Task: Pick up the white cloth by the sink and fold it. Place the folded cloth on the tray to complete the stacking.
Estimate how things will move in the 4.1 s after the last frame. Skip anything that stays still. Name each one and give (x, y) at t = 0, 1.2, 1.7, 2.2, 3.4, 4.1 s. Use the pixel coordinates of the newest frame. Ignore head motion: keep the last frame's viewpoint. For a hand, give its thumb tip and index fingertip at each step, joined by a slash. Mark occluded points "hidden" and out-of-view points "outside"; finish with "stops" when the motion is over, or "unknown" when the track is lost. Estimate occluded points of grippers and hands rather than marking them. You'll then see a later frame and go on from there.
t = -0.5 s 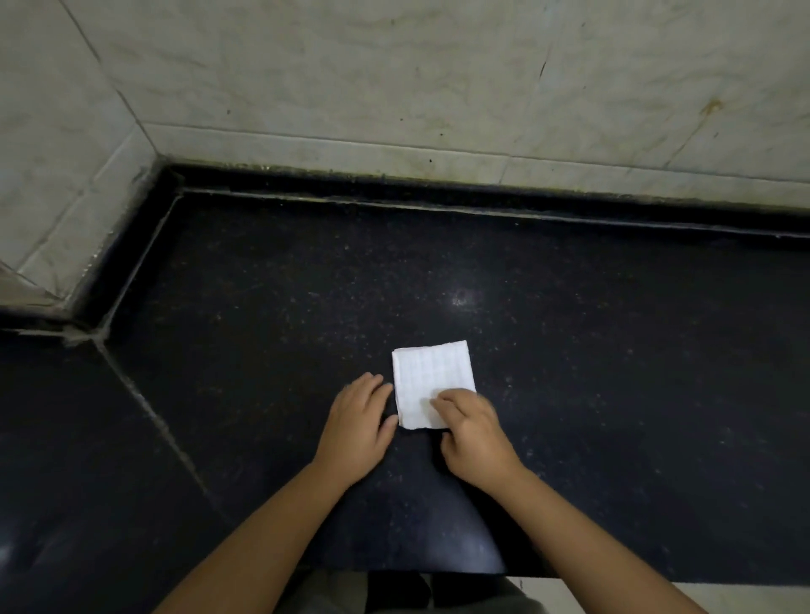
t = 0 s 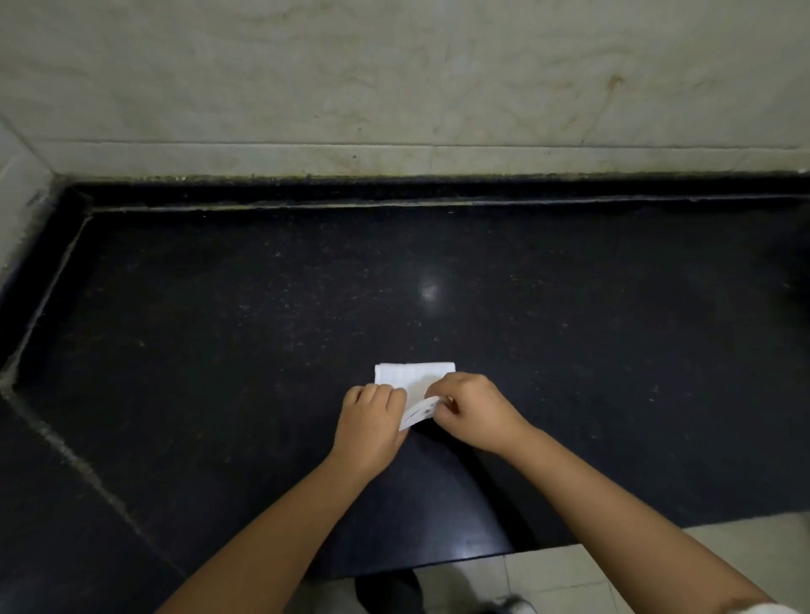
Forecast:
folded white cloth: (414, 390) outside outside outside outside outside
left hand: (405, 437)/(398, 413) outside outside outside outside outside
right hand: (442, 399)/(428, 401) outside outside outside outside outside

